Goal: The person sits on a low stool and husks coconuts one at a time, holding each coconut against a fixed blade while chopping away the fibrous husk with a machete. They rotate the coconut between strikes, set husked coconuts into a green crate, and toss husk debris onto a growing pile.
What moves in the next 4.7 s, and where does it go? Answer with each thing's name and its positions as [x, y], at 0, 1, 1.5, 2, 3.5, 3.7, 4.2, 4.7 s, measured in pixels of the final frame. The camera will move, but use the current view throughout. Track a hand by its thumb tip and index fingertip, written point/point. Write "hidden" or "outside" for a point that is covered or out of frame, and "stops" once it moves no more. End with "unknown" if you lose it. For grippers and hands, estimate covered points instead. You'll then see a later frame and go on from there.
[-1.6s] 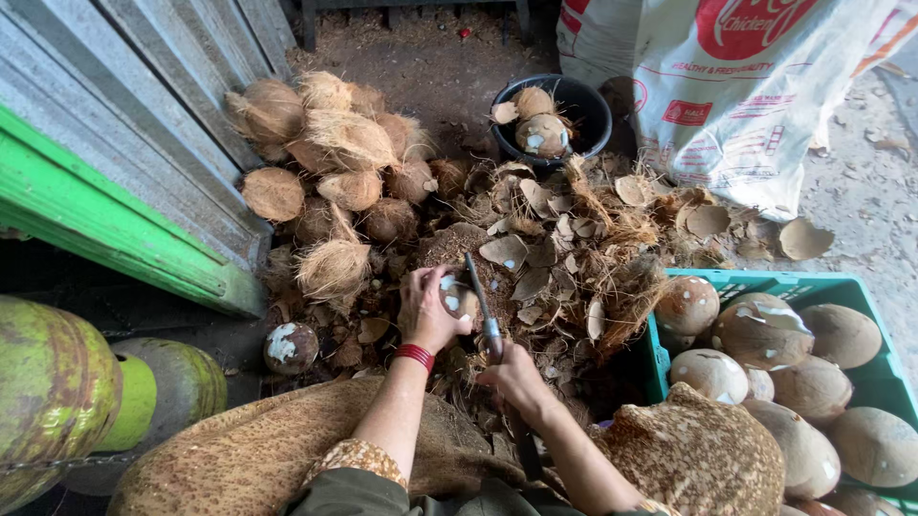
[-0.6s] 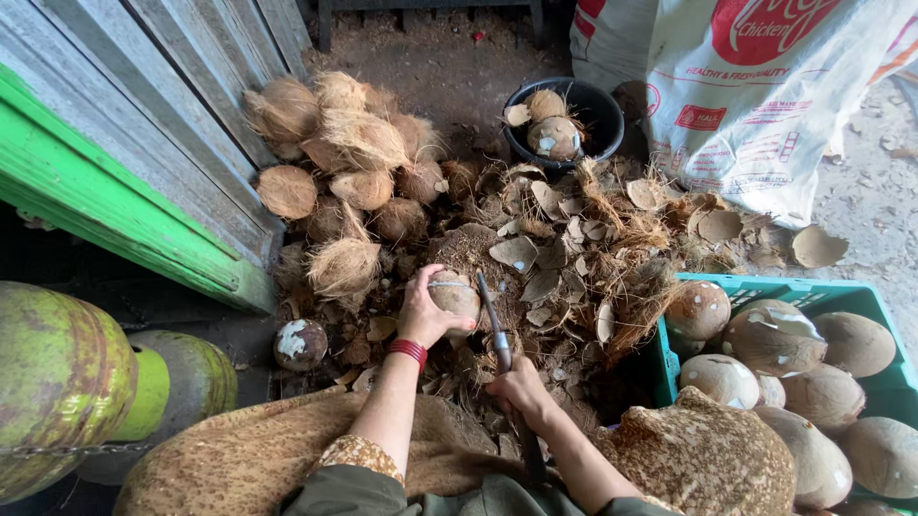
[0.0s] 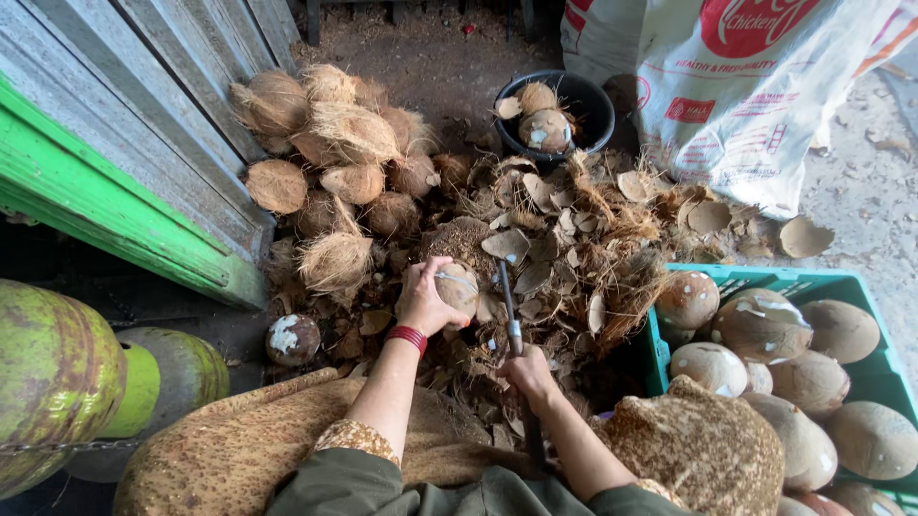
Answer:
machete: [514, 330] [498, 296] [496, 324] [499, 323] [517, 274] [500, 318] [517, 315] [491, 329]
smooth brown coconut with white patches: [453, 290] [453, 292] [455, 286] [438, 293] [454, 287] [453, 282] [428, 291] [429, 251]
left hand: [466, 324]/[451, 264] [465, 327]/[442, 264] [472, 321]/[453, 258] [447, 325]/[440, 261] [450, 323]/[456, 262] [453, 321]/[454, 259] [428, 286]/[400, 273] [386, 250]/[422, 237]
right hand: [497, 371]/[507, 367] [481, 350]/[491, 347] [481, 366]/[489, 364] [493, 365]/[500, 358] [486, 333]/[499, 332] [486, 360]/[493, 347] [501, 351]/[504, 348] [487, 364]/[498, 363]

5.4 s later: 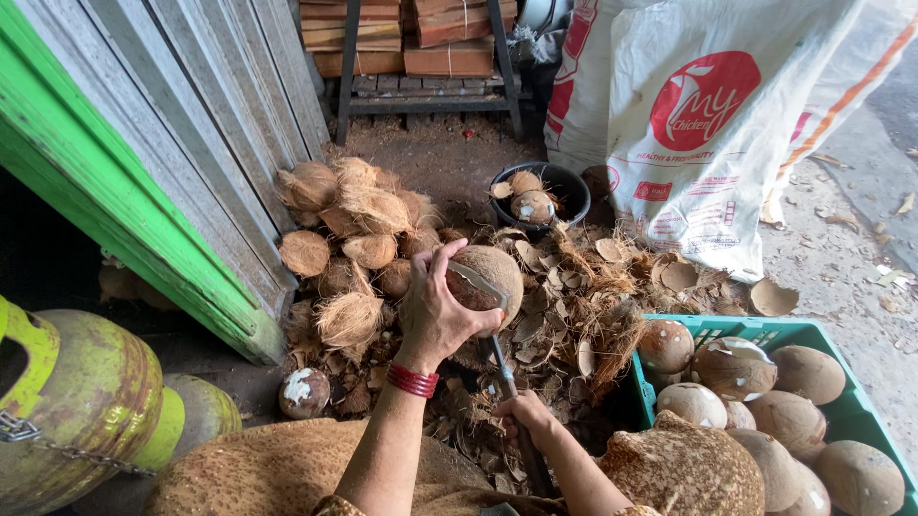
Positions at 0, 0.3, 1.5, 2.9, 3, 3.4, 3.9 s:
machete: [505, 376] [505, 377] [480, 389] [504, 383] [508, 390] [520, 423] [517, 429]
smooth brown coconut with white patches: [483, 287] [482, 297] [819, 440] hidden hidden hidden hidden
left hand: [497, 312]/[457, 243] [497, 315]/[457, 256] [809, 494]/[834, 428] [390, 341]/[372, 333] [379, 331]/[361, 322] [374, 320]/[350, 295] [371, 360]/[333, 324]
right hand: [492, 408]/[501, 409] [488, 406]/[496, 407] [501, 417]/[508, 414] [501, 420]/[511, 419] [508, 429]/[516, 425] [530, 473]/[533, 461] [522, 477]/[528, 466]

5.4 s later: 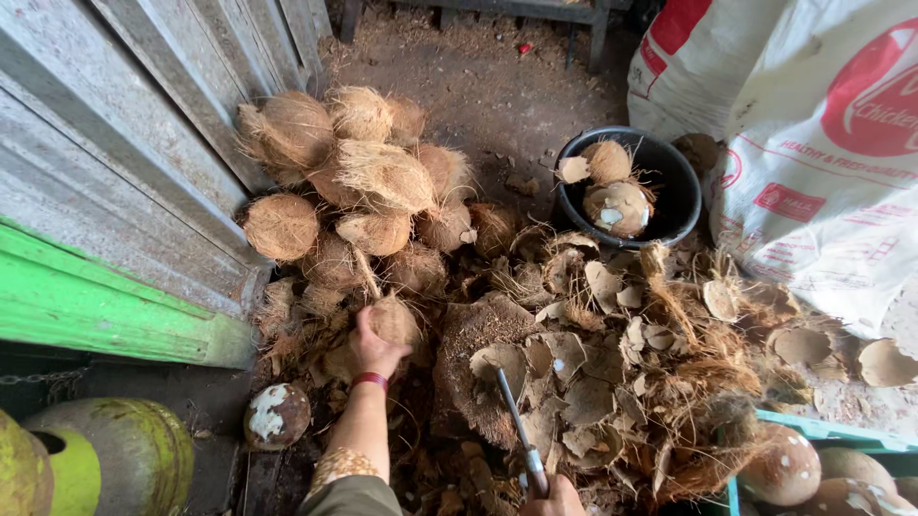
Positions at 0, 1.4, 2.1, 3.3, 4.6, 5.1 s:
machete: [529, 451] [594, 381] [523, 426] [524, 418] [535, 403] [521, 414]
coconut with pale fibrous husk: [387, 325] [473, 371] [475, 378] [471, 385] [480, 377] [457, 390]
left hand: [413, 341]/[368, 304] [485, 394]/[454, 310] [487, 396]/[470, 321] [473, 406]/[471, 323] [486, 387]/[455, 314] [466, 401]/[438, 325]
right hand: [530, 495]/[534, 481] [534, 454]/[539, 461] [517, 477]/[517, 478] [509, 468]/[522, 466] [529, 450]/[537, 448] [505, 470]/[517, 465]

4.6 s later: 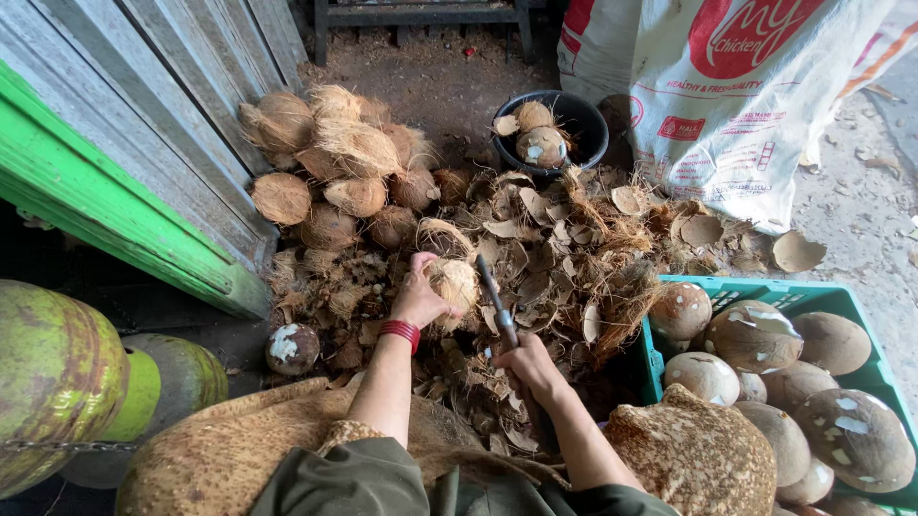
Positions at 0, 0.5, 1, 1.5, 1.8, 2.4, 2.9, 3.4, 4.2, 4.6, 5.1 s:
machete: [503, 318] [491, 325] [566, 258] [496, 304] [490, 322] [506, 319] [491, 333] [551, 256] [497, 328] [487, 319] [498, 330]
coconut with pale fibrous husk: [449, 288] [430, 295] [443, 290] [445, 299] [446, 298] [445, 294] [446, 300] [433, 294] [440, 306] [437, 301] [433, 296]
left hand: [463, 314]/[432, 260] [446, 324]/[417, 268] [459, 317]/[428, 268] [458, 324]/[433, 268] [460, 326]/[438, 272] [463, 324]/[435, 273] [455, 335]/[445, 275] [452, 317]/[412, 273] [459, 293]/[426, 307] [453, 324]/[423, 281] [450, 310]/[421, 279]
right hand: [503, 357]/[510, 354] [484, 372]/[492, 366] [495, 335]/[506, 345] [484, 356]/[494, 352] [490, 364]/[489, 358] [498, 353]/[506, 351] [478, 378]/[485, 374] [494, 327]/[500, 339] [491, 363]/[489, 356] stops

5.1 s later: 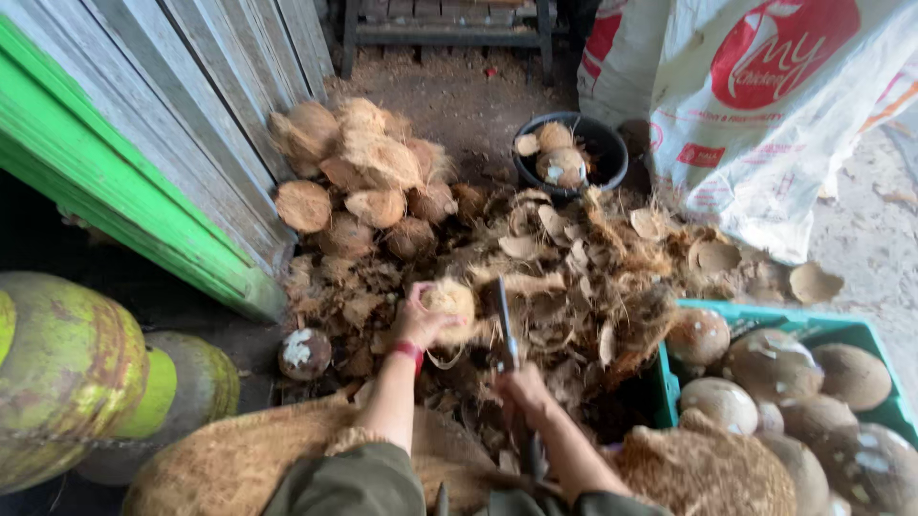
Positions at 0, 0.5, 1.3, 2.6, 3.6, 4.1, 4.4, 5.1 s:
machete: [509, 347] [492, 364] [496, 364] [593, 266] [496, 345] [625, 278] [496, 356] [485, 359]
coconut with pale fibrous husk: [446, 310] [450, 317] [442, 322] [452, 317] [452, 319] [451, 322] [440, 324] [435, 332]
left hand: [462, 325]/[434, 291] [442, 285]/[434, 304] [428, 281]/[429, 286] [459, 309]/[428, 298] [471, 331]/[443, 293] [460, 337]/[428, 296] [460, 337]/[428, 294] [457, 344]/[423, 304]
right hand: [496, 381]/[503, 377] [495, 399]/[496, 389] [486, 403]/[487, 397] [510, 348]/[517, 354] [491, 383]/[491, 384] [513, 343]/[520, 345] [488, 394]/[492, 394] [492, 394]/[488, 395]

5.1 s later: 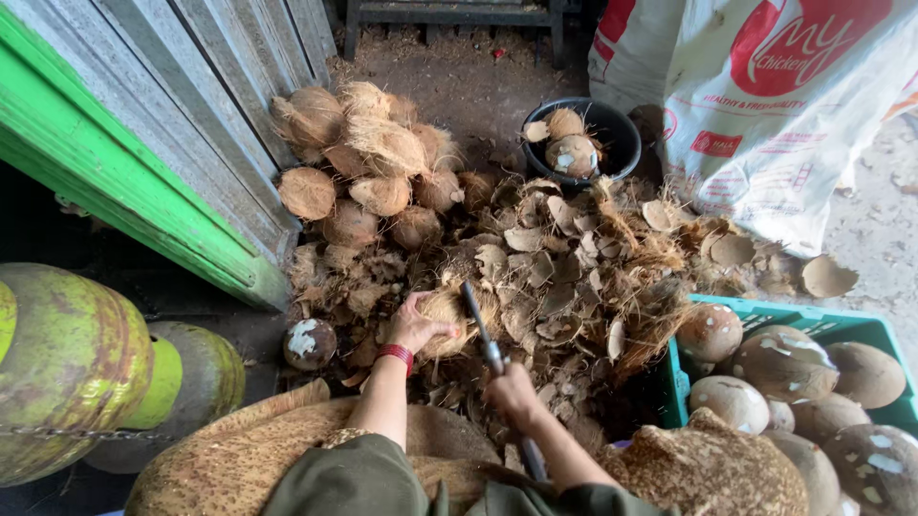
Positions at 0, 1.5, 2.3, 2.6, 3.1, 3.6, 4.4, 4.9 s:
machete: [491, 350] [533, 329] [517, 316] [504, 339] [507, 339] [514, 350] [548, 303] [504, 332]
coconut with pale fibrous husk: [440, 322] [465, 299] [471, 306] stops
left hand: [462, 335]/[428, 293] [479, 331]/[453, 266] [479, 338]/[457, 278] [484, 335]/[461, 282] [479, 334]/[459, 277] [476, 339]/[456, 276] [470, 342]/[454, 282] [484, 337]/[462, 279]
right hand: [497, 386]/[494, 386] [512, 364]/[517, 360] [498, 367]/[504, 367] [502, 381]/[507, 379] [506, 380]/[511, 378] [505, 385]/[508, 384] [494, 366]/[507, 370] [494, 376]/[499, 374]

